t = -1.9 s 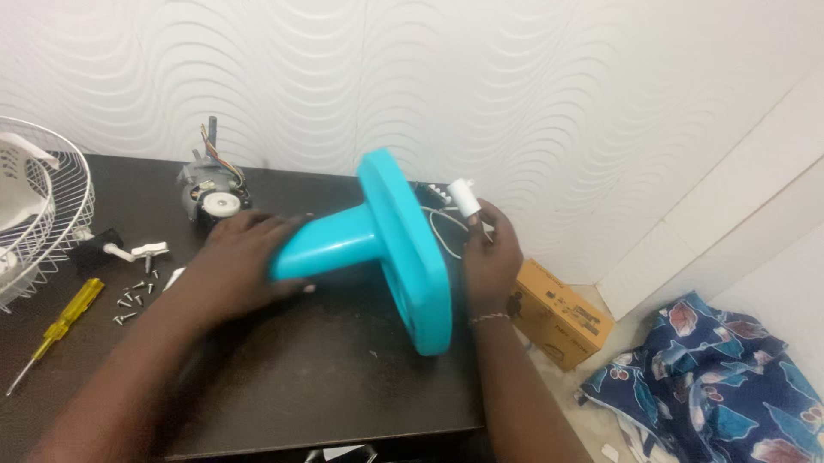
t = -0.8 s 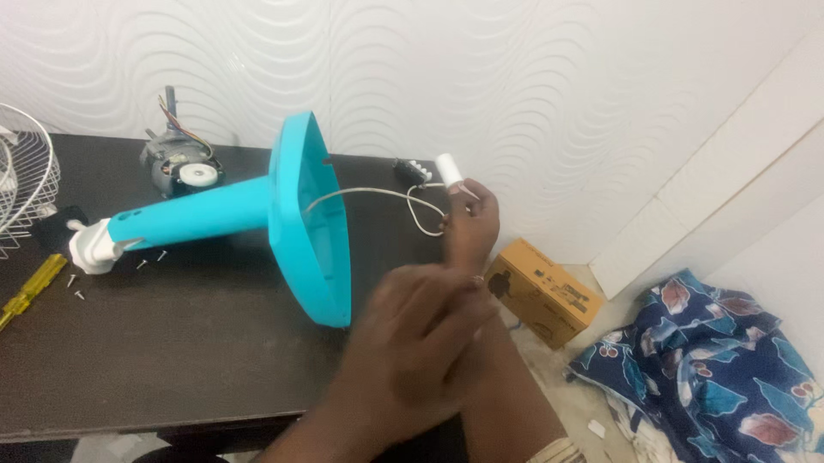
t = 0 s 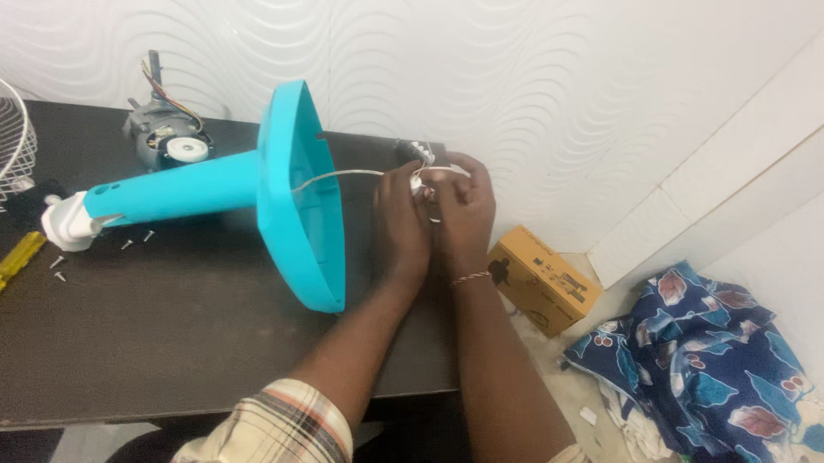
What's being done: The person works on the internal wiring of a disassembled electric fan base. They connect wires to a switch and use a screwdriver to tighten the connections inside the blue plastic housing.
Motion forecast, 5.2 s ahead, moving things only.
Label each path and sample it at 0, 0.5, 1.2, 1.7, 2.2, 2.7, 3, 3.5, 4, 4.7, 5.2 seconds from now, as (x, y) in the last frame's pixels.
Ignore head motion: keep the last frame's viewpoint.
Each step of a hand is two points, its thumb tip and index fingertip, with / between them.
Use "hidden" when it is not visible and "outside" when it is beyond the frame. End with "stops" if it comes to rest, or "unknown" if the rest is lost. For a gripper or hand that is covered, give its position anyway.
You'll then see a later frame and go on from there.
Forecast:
blue plastic fan base with stand: (266, 188) (266, 188) (266, 188) (266, 188) (248, 173) (257, 171) (260, 175) (273, 177) (290, 173) (290, 181) (272, 179)
white cylindrical capacitor with wires: (417, 184) (394, 186) (408, 189) (340, 359) (247, 312) (255, 319) (258, 311) (269, 319) (274, 315) (268, 318) (248, 315)
black switch with white push buttons: (416, 153) (423, 156) (427, 132) (426, 126) (391, 178) (363, 198) (358, 207) (371, 211) (347, 222) (309, 237) (266, 238)
left hand: (421, 189)/(416, 164) (409, 181)/(392, 163) (416, 188)/(412, 173) (384, 348)/(370, 313) (292, 292)/(269, 232) (305, 311)/(267, 230) (309, 306)/(267, 223) (321, 310)/(269, 224) (317, 314)/(274, 227) (329, 320)/(271, 221) (312, 305)/(221, 205)
right hand: (439, 178)/(447, 164) (430, 170)/(441, 157) (440, 154)/(445, 149) (431, 152)/(432, 138) (393, 193)/(377, 179) (358, 208)/(335, 193) (341, 231)/(343, 198) (347, 232)/(358, 196) (345, 238)/(346, 209) (345, 243)/(334, 223) (317, 267)/(318, 221)

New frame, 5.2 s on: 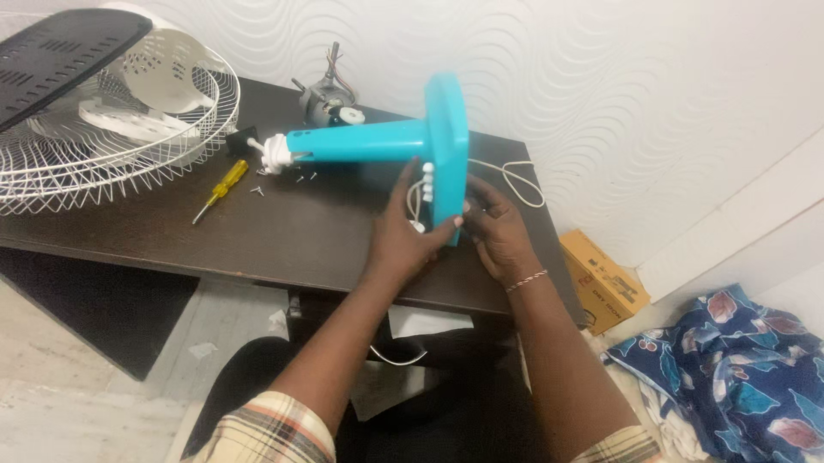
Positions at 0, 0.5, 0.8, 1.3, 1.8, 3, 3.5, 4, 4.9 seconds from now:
blue plastic fan base with stand: (433, 147) (425, 146) (425, 145) (430, 141) (412, 138) (385, 143) stops
white cylindrical capacitor with wires: (418, 226) (412, 227) (412, 228) (409, 228) (387, 229) (376, 232) (368, 230) (388, 259) (441, 240)
black switch with white push buttons: (429, 183) (418, 180) (416, 178) (419, 182) (422, 187) (394, 184) (400, 182) (393, 176) (393, 176)
left hand: (463, 223)/(413, 154) (454, 227)/(406, 164) (452, 226)/(407, 157) (444, 226)/(409, 158) (424, 230)/(405, 177) (401, 217)/(366, 168) (401, 217)/(356, 184) (397, 253)/(396, 243) (457, 223)/(450, 216)
right hand: (461, 205)/(459, 177) (449, 217)/(446, 190) (448, 223)/(444, 192) (445, 225)/(441, 193) (431, 238)/(427, 199) (430, 230)/(426, 203) (438, 219)/(434, 195) (470, 196)/(459, 192) (484, 190)/(476, 192)

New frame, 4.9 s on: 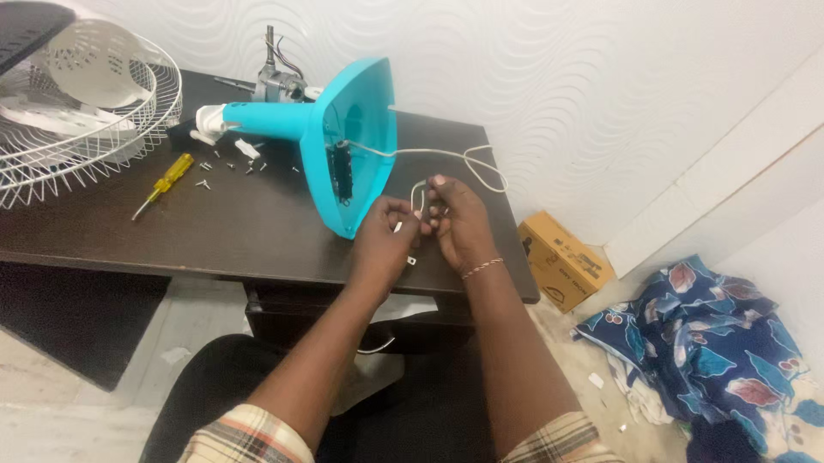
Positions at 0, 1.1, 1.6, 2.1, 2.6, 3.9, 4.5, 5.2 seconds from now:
right hand: (441, 184)/(433, 185) (449, 184)/(444, 184) (424, 195)/(433, 180) (439, 193)/(445, 171) (445, 193)/(448, 176) (449, 188)/(459, 175) (456, 181)/(445, 182) (444, 183)/(452, 178)

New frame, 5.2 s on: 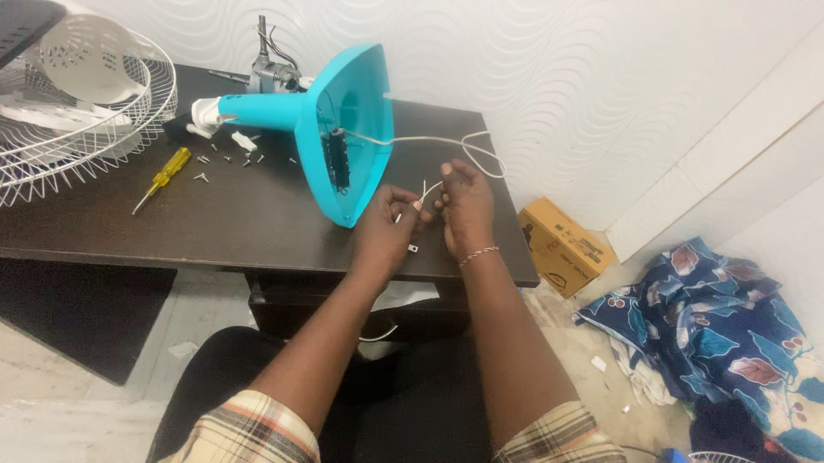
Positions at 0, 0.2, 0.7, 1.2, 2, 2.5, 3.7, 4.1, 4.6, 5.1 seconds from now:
white cylindrical capacitor with wires: (404, 230) (405, 231) (407, 236) (407, 241) (405, 217) (400, 205) (422, 175) (424, 178) (427, 178) (416, 189)
left hand: (418, 203)/(416, 202) (419, 203)/(416, 201) (415, 203)/(412, 200) (419, 209)/(417, 206) (406, 197)/(403, 185) (394, 191)/(402, 189) (386, 205)/(384, 181) (359, 165)/(278, 112) (351, 147)/(306, 106) (346, 158)/(292, 118)
right hand: (443, 168)/(451, 163) (443, 169)/(452, 165) (444, 170)/(452, 164) (450, 168)/(454, 172) (430, 170)/(408, 185) (431, 170)/(402, 196) (435, 180)/(434, 167) (435, 181)/(439, 167) (435, 181)/(437, 167) (422, 190)/(425, 175)

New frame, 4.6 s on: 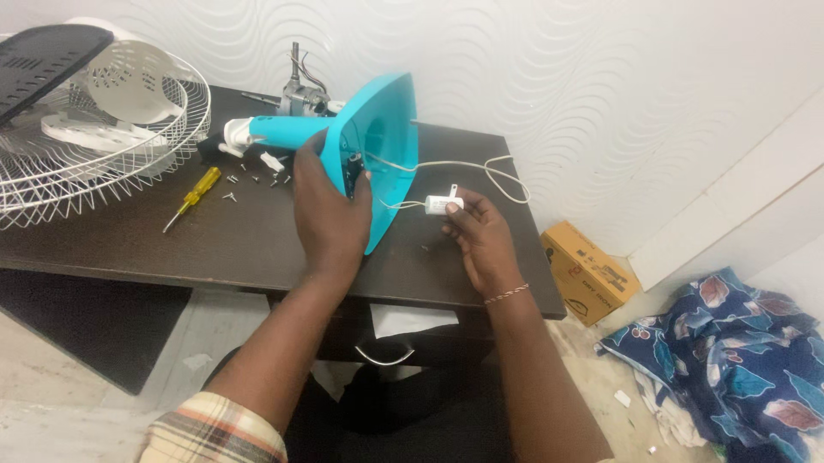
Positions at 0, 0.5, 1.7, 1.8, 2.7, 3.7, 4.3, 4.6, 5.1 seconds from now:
white cylindrical capacitor with wires: (442, 205) (430, 215) (435, 232) stops
left hand: (366, 174)/(324, 135) (361, 184)/(310, 146) (345, 192)/(290, 166) (345, 191)/(290, 165) (350, 210)/(320, 168) (349, 210)/(305, 158) (350, 205)/(299, 151) (345, 200)/(315, 166) (345, 210)/(322, 171)
right hand: (451, 206)/(453, 192) (437, 215)/(441, 200) (349, 215)/(352, 183) (349, 215)/(351, 184) (348, 219)/(353, 176) (349, 212)/(351, 168) (355, 210)/(353, 168) (357, 209)/(354, 171) (360, 212)/(364, 181)

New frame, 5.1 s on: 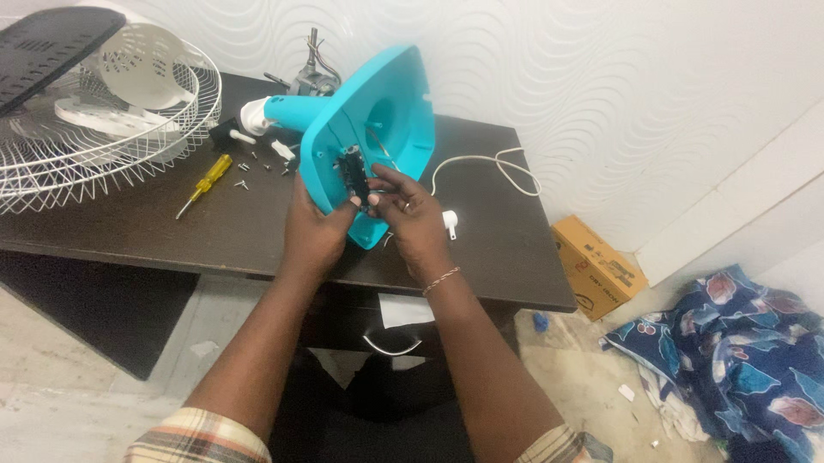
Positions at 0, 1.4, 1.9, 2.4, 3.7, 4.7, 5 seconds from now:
left hand: (355, 197)/(332, 158) (353, 191)/(326, 160) (356, 193)/(321, 153) (353, 189)/(318, 149) (350, 197)/(313, 149) (340, 190)/(309, 150) (341, 190)/(313, 151)
right hand: (369, 199)/(374, 169) (365, 207)/(365, 181) (360, 201)/(367, 169) (359, 204)/(369, 172) (353, 197)/(364, 165) (357, 195)/(371, 174) (350, 200)/(369, 175)

